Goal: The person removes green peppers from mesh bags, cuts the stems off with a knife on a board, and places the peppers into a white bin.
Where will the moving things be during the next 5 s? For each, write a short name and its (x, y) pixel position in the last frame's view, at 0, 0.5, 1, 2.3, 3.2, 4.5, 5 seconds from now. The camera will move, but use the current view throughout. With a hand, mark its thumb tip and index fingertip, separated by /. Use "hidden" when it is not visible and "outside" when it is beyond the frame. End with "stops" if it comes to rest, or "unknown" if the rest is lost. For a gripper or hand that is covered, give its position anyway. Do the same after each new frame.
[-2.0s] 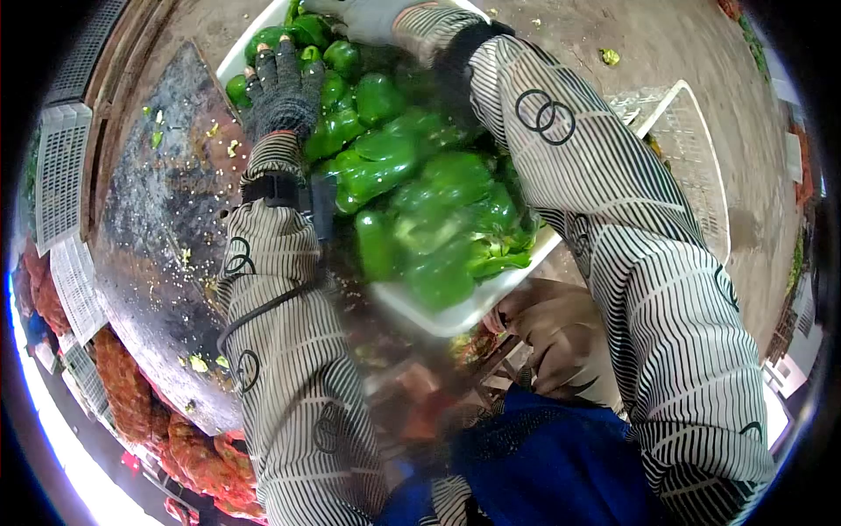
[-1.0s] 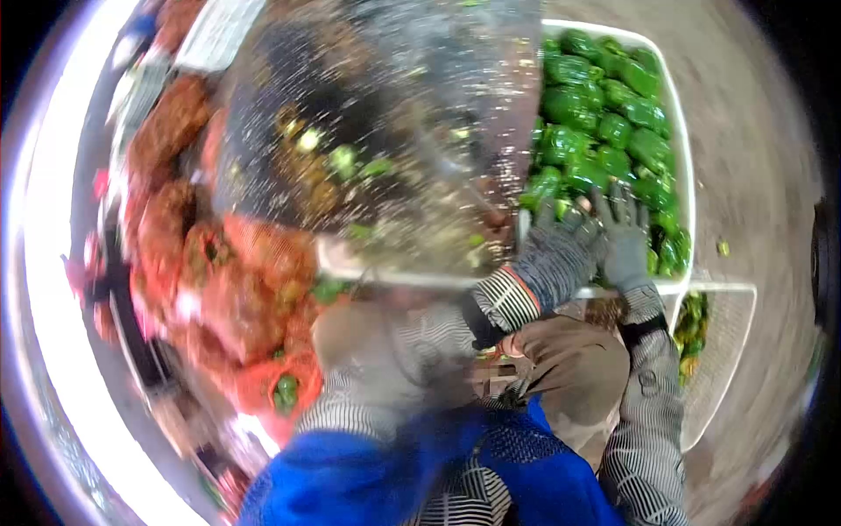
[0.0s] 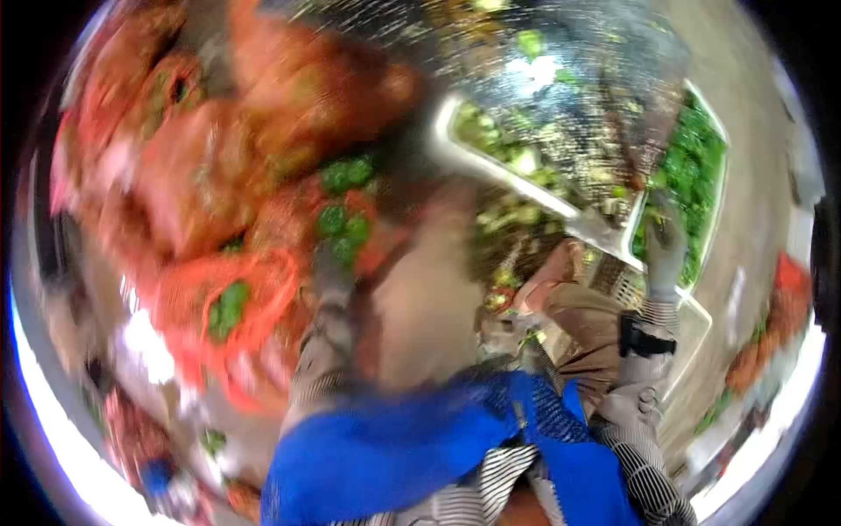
knife with brown wooden handle: (628, 151) (612, 107) (628, 181) hidden (615, 117) stops
green bell pepper: (331, 224) (336, 246) (577, 84) (553, 56) (672, 131) (718, 268) hidden
left hand: (352, 254)/(334, 235) (346, 230)/(326, 205) (598, 90)/(581, 58) (576, 69)/(553, 43) (683, 134)/(670, 88) (658, 189)/(662, 148) (631, 179)/(644, 161)
right hand: (648, 217)/(655, 191) (624, 145)/(630, 128) (653, 205)/(655, 176) (566, 190)/(566, 177) (655, 203)/(650, 174) (724, 295)/(745, 272) (684, 263)/(692, 250)

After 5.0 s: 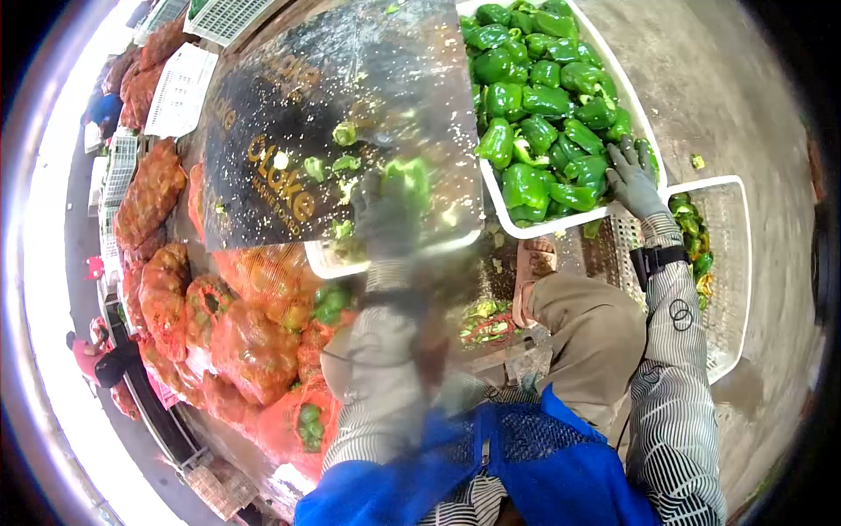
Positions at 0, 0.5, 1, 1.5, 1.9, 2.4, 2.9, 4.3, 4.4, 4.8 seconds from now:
knife with brown wooden handle: (401, 147) (401, 147) (401, 147) (401, 147) (401, 147) (401, 147) (392, 130) (349, 215) (326, 219) (332, 216)
green bell pepper half: (406, 181) (405, 153) (428, 249) (488, 206) hidden hidden hidden hidden hidden hidden
green bell pepper: hidden hidden hidden hidden (342, 340) (342, 340) (360, 338) (304, 207) stops
left hand: (414, 195)/(405, 173) (418, 158)/(405, 162) (413, 223)/(402, 213) (468, 235)/(475, 209) (358, 239)/(347, 214) (334, 360)/(318, 346) (358, 331)/(352, 329) (320, 219)/(293, 205) stops
right hand: (611, 170)/(613, 144) (453, 176)/(451, 143) (411, 219)/(414, 209) (464, 165)/(458, 165) (575, 70)/(572, 50) (523, 116)/(527, 91) (377, 137)/(366, 116) (336, 237)/(346, 226) (315, 250)/(325, 231) (324, 233)/(337, 215)

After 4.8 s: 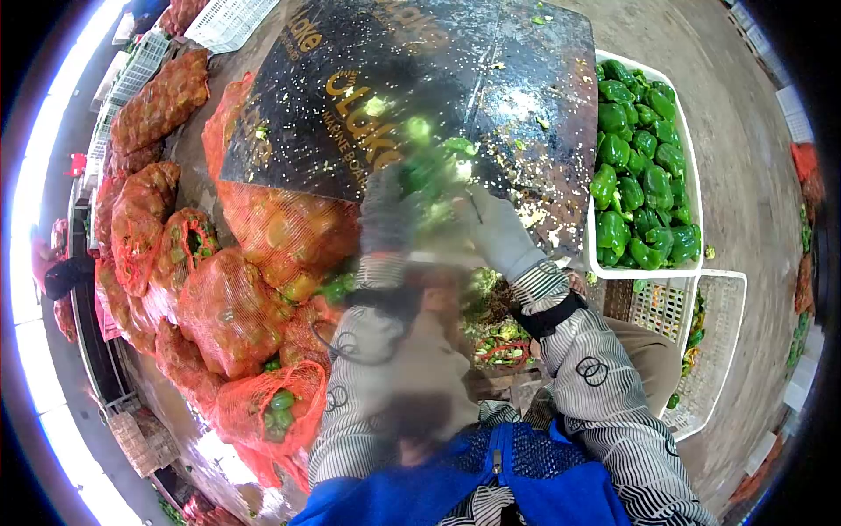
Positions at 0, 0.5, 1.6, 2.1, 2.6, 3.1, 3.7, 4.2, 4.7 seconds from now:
knife with brown wooden handle: (453, 192) (452, 193) (536, 169) stops
green bell pepper: (420, 174) (426, 170) (433, 213) (441, 301) (448, 406) (454, 499) (521, 491) (505, 500) (562, 453)
left hand: (422, 192)/(403, 163) (420, 189)/(407, 159) (404, 164)/(430, 155) (437, 347)/(445, 302) (482, 462)/(495, 420) (390, 473)/(447, 431) (512, 487)/(524, 453) (426, 476)/(466, 454) (483, 380)/(523, 343)
right hand: (454, 208)/(460, 194) (452, 211)/(463, 207) (471, 228)/(455, 191) (475, 414)/(467, 362) (506, 496)/(489, 479) (522, 513)/(507, 491) (492, 470)/(483, 445) (586, 454)/(609, 427) (589, 469)/(582, 459)

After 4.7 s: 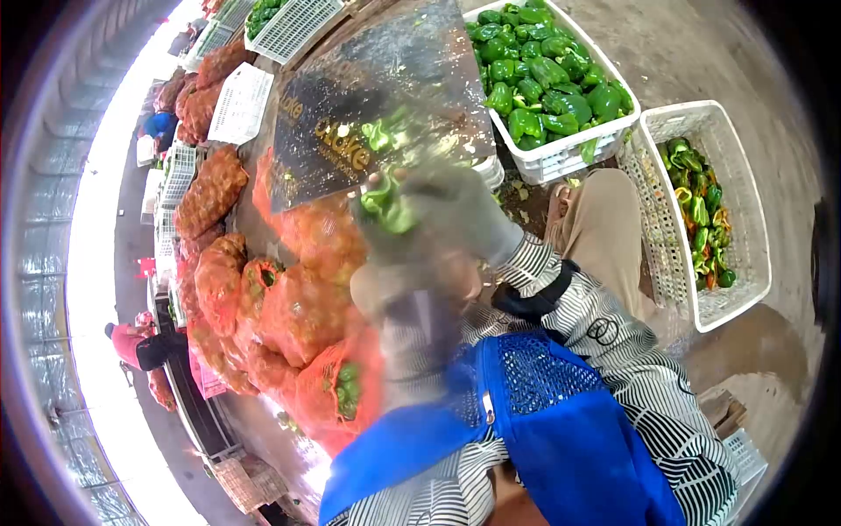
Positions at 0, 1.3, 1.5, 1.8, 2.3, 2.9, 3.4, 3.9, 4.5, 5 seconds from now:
knife with brown wooden handle: (434, 133) (434, 133) (434, 133) (434, 133) (434, 133) (434, 133) (434, 133) (434, 133) (434, 133) (422, 104)
green bell pepper: (388, 204) (507, 80) hidden hidden hidden hidden hidden hidden hidden hidden
green bell pepper half: (378, 134) (389, 138) (385, 132) (382, 116) (418, 144) (547, 76) hidden hidden hidden hidden
green bell pepper: hidden hidden hidden hidden hidden hidden hidden (345, 367) (342, 343) (384, 142)
left hand: (358, 196)/(377, 174) (385, 136)/(374, 126) (386, 133)/(374, 125) (374, 116)/(380, 109) (380, 148)/(373, 146) (407, 145)/(390, 120) (362, 160)/(338, 146) (348, 360)/(340, 363) (344, 336)/(331, 340) (398, 149)/(375, 132)
right hand: (407, 207)/(400, 202) (508, 100)/(488, 72) (480, 90)/(472, 76) (394, 89)/(391, 84) (406, 104)/(411, 105) (517, 86)/(530, 68) (515, 101)/(515, 72) (454, 156)/(449, 134) (444, 142)/(438, 126) (442, 111)/(436, 94)

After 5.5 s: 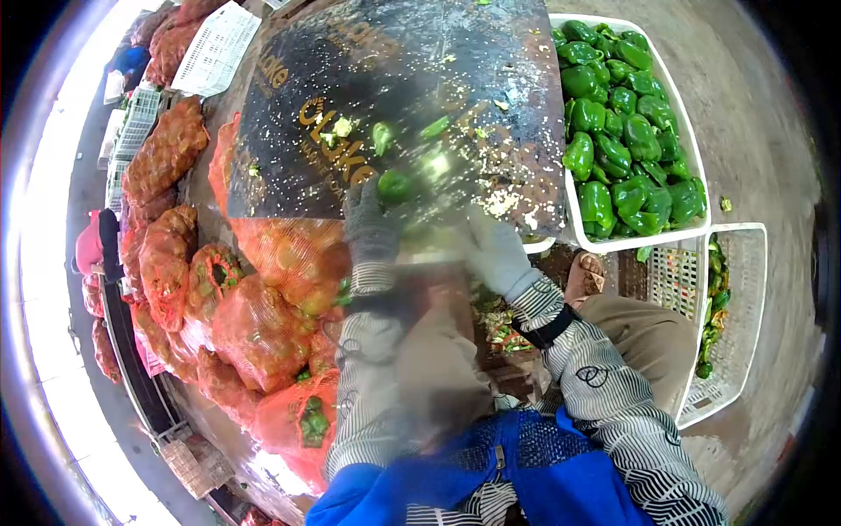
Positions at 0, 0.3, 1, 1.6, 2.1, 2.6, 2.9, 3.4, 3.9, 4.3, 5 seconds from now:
knife with brown wooden handle: (444, 210) (432, 205) (421, 190) (419, 201) (417, 209) (462, 117) (491, 130) stops
green bell pepper: (396, 187) (390, 188) (387, 183) (389, 187) (380, 184) (349, 208) (361, 236) (391, 301) (402, 309) (403, 318) (377, 271)
left hand: (408, 202)/(377, 179) (406, 204)/(373, 176) (390, 201)/(363, 173) (395, 200)/(370, 171) (354, 173)/(341, 179) (334, 190)/(351, 176) (360, 218)/(388, 211) (405, 264)/(402, 233) (421, 303)/(391, 231) (429, 321)/(410, 292) (343, 260)/(353, 243)
right hand: (454, 231)/(469, 218) (448, 232)/(462, 221) (430, 217)/(445, 208) (430, 239)/(444, 222) (444, 249)/(456, 243) (469, 158)/(471, 131) (406, 259)/(394, 243) (392, 326)/(386, 301) (406, 352)/(397, 297) (419, 371)/(405, 315) (416, 263)/(417, 227)

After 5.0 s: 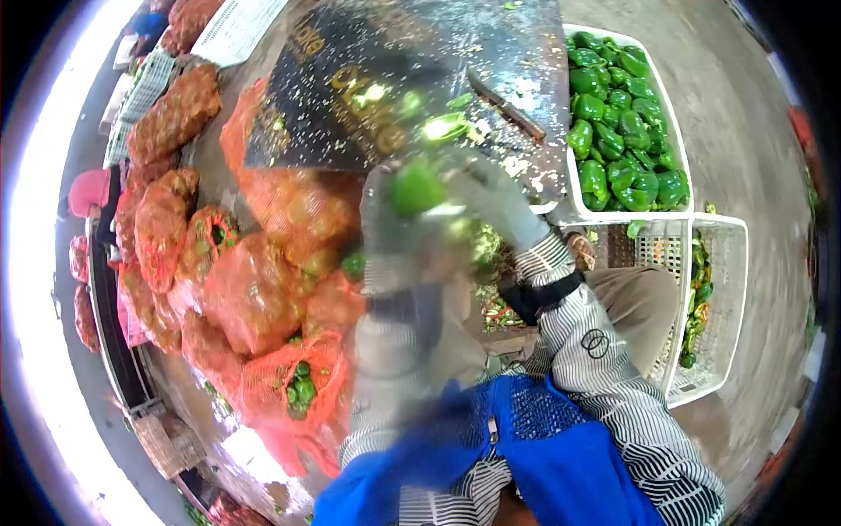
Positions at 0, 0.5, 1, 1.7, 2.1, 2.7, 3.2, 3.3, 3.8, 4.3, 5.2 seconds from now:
green bell pepper: (417, 188) (621, 152) hidden hidden hidden hidden hidden hidden hidden hidden hidden
green bell pepper half: (444, 128) (444, 128) (478, 149) (496, 192) (535, 153) (614, 169) (614, 169) (614, 169) hidden hidden hidden
left hand: (394, 168)/(401, 159) (447, 135)/(447, 113) (495, 172)/(482, 143) (516, 208)/(507, 181) (467, 169)/(443, 133) (588, 206)/(593, 186) (617, 221)/(629, 201) (609, 222)/(620, 202) (605, 212)/(601, 193) (623, 211)/(620, 199) (622, 209)/(615, 198)
right hand: (451, 185)/(451, 161) (630, 144)/(633, 134) (612, 148)/(614, 139) (500, 152)/(494, 141) (542, 162)/(548, 118) (652, 186)/(650, 182) (634, 203)/(639, 192) (626, 200)/(628, 190) (644, 166)/(642, 156) (707, 186)/(709, 172) (687, 198)/(685, 200)

